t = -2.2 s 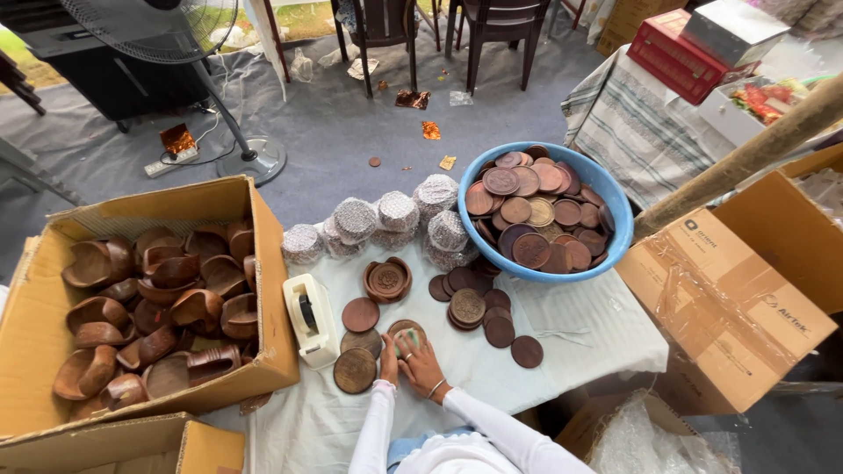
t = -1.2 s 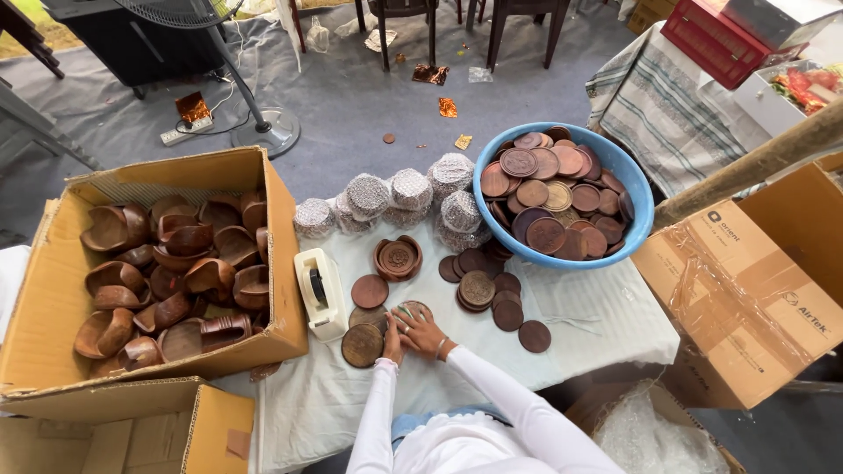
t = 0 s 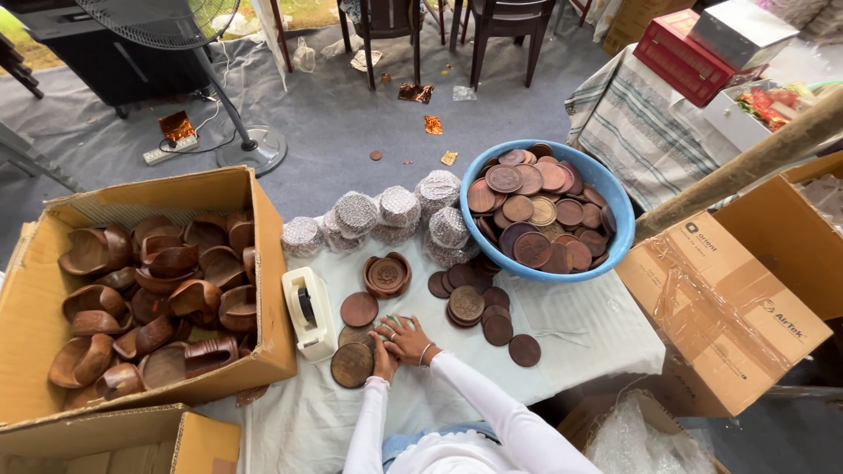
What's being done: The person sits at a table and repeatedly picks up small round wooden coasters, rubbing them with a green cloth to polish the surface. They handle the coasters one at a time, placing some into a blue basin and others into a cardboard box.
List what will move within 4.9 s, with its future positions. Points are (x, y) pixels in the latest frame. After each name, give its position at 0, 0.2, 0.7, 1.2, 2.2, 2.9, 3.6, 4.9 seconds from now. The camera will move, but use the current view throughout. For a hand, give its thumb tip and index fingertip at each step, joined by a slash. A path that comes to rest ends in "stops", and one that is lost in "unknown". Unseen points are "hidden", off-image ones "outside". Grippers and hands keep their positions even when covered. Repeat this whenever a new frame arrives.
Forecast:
green polishing cloth: (391, 332) (389, 328) (410, 325) (397, 339) (389, 325) (394, 326) (389, 342) (391, 323)
left hand: (368, 327)/(394, 320) (372, 328)/(401, 329) (390, 322)/(401, 321) (379, 331)/(396, 324) (360, 347)/(382, 344) (358, 326)/(381, 324) (343, 335)/(380, 324) (348, 333)/(384, 318)
right hand: (383, 345)/(377, 323) (384, 344)/(378, 320) (411, 329)/(404, 314) (387, 354)/(384, 326) (376, 340)/(370, 313) (376, 350)/(372, 323) (378, 358)/(367, 334) (384, 332)/(382, 309)

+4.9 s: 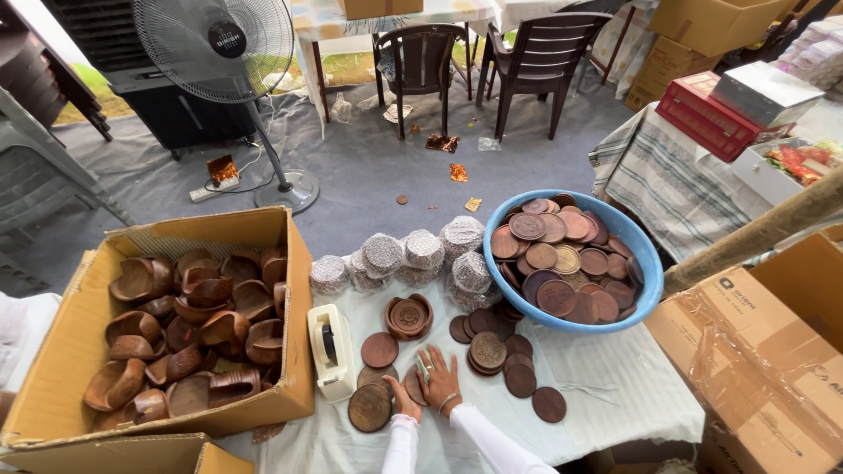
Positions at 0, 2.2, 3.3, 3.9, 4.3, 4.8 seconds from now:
green polishing cloth: (423, 365) (428, 370) (427, 362) (441, 329) (440, 324) (452, 337)
brown round wooden coaster: (420, 384) (425, 389) (426, 377) (432, 355) (437, 354) (431, 350)
left hand: (379, 372)/(415, 360) (383, 377)/(419, 365) (415, 342)/(426, 353) (419, 321)/(427, 323) (423, 321)/(431, 321) (426, 330)/(427, 327)
right hand: (415, 373)/(415, 350) (420, 378)/(414, 356) (413, 364)/(411, 346) (443, 323)/(442, 311) (433, 326)/(423, 325) (446, 331)/(442, 314)

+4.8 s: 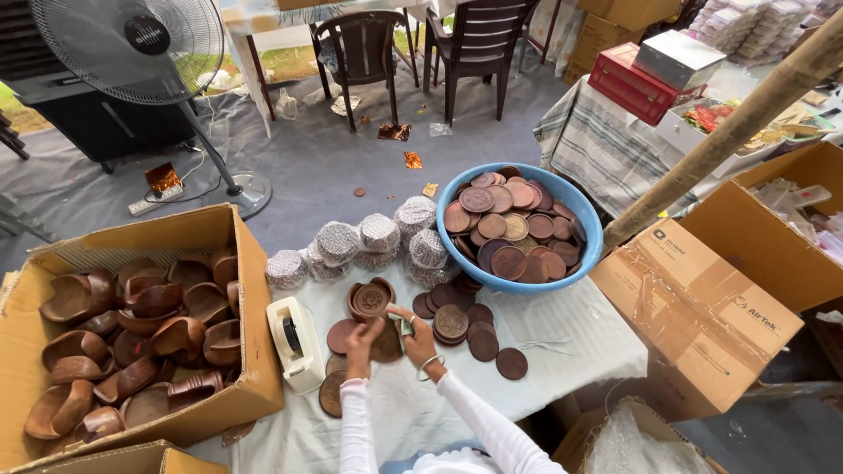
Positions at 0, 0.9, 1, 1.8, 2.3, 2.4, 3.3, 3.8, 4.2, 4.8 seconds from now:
green polishing cloth: (402, 325) (385, 323) (388, 320) (386, 330) (388, 324) (387, 329) (388, 332) (381, 342) (394, 337) (409, 338)
brown round wooden coaster: (385, 341) (392, 349) (383, 341) (373, 335) (382, 346) (374, 336) (391, 361) (374, 337) (383, 344) (405, 355)
left hand: (379, 323)/(381, 320) (383, 324)/(385, 321) (367, 317)/(368, 315) (358, 323)/(364, 322) (367, 324)/(372, 325) (354, 325)/(360, 325) (377, 334)/(387, 330) (358, 332)/(363, 330) (370, 329)/(384, 331) (391, 335)/(401, 349)
right hand: (396, 320)/(390, 304) (387, 329)/(372, 318) (384, 326)/(372, 314) (384, 335)/(376, 314) (380, 329)/(372, 319) (380, 330)/(384, 309) (393, 332)/(382, 320) (376, 348)/(382, 319) (393, 324)/(384, 318) (399, 329)/(390, 325)

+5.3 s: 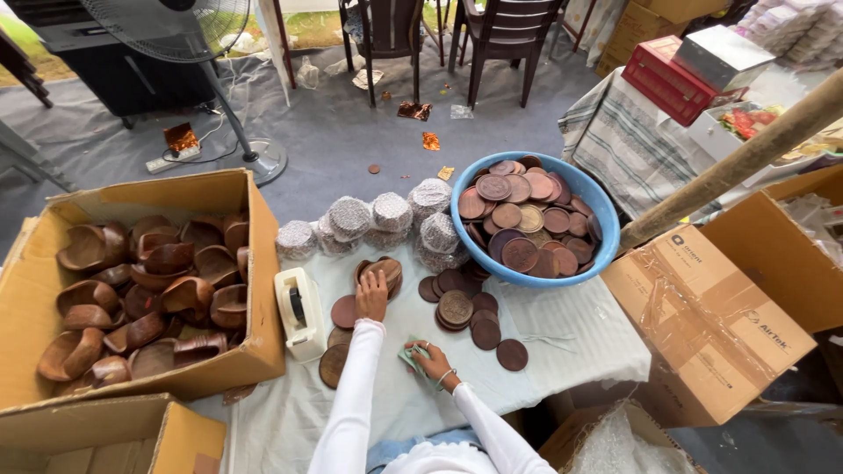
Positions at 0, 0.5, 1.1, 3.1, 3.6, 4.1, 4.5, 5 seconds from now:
green polishing cloth: (414, 357) (419, 357) (424, 354) (389, 356) (387, 358) (380, 346) (379, 342) (385, 334)
brown round wooden coaster: (382, 275) (379, 275) (366, 284) stops
reddish round wooden coaster: (346, 312) (346, 312) (355, 310) (399, 352) (398, 356) (396, 346) (391, 341) (380, 348)
left hand: (379, 283)/(378, 267) (405, 312)/(378, 275) (379, 322)/(360, 299) unknown
right hand: (412, 353)/(405, 346) (417, 350)/(410, 345) (421, 345)/(414, 341) (377, 363)/(375, 348) (375, 362)/(372, 347) (373, 369)/(369, 343) (389, 359)/(372, 341) (390, 344)/(381, 322)

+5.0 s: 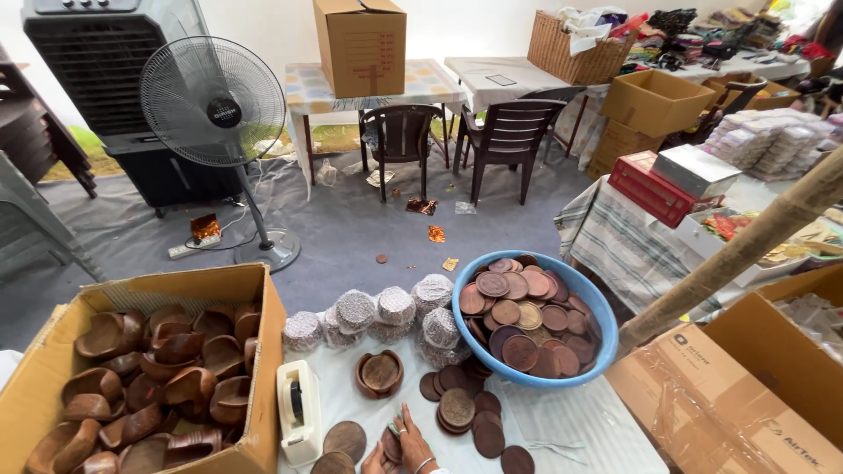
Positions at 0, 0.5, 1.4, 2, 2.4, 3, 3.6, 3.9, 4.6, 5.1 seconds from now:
green polishing cloth: (398, 428) (403, 437) (383, 439) (397, 449) (395, 425) (392, 427) (395, 434) (374, 451) (388, 436) (393, 434)
left hand: (378, 428)/(390, 425) (388, 437)/(389, 424) (368, 433)/(382, 429) (377, 427)/(387, 424) (372, 421)/(389, 419) (374, 430)/(382, 425) (365, 430)/(382, 429) (345, 434)/(376, 427) (356, 436)/(386, 430) (353, 438)/(384, 433)
right hand: (402, 439)/(394, 414) (414, 440)/(398, 426) (386, 449)/(376, 424) (406, 464)/(389, 448) (398, 429)/(389, 414) (400, 434)/(388, 417) (398, 440)/(392, 418) (372, 467)/(365, 439) (383, 447)/(379, 420) (383, 450)/(384, 418)

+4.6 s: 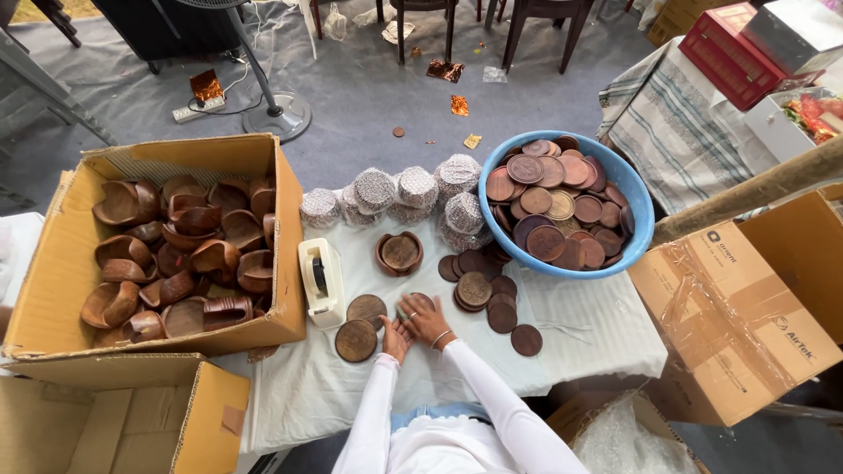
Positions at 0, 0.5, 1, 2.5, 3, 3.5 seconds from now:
green polishing cloth: (408, 311) (413, 309) (422, 306) (419, 299) stops
reddish round wooden coaster: (415, 311) (410, 315) (414, 314) (418, 306) (421, 295) (426, 296)
left hand: (378, 309)/(405, 305) (376, 311)/(404, 307) (380, 311)/(406, 309) (401, 301)/(408, 300) unknown
right hand: (403, 320)/(399, 297) (404, 323)/(405, 296) (407, 324)/(415, 295) (408, 308)/(419, 284) (413, 299)/(411, 279) (409, 309)/(405, 287)

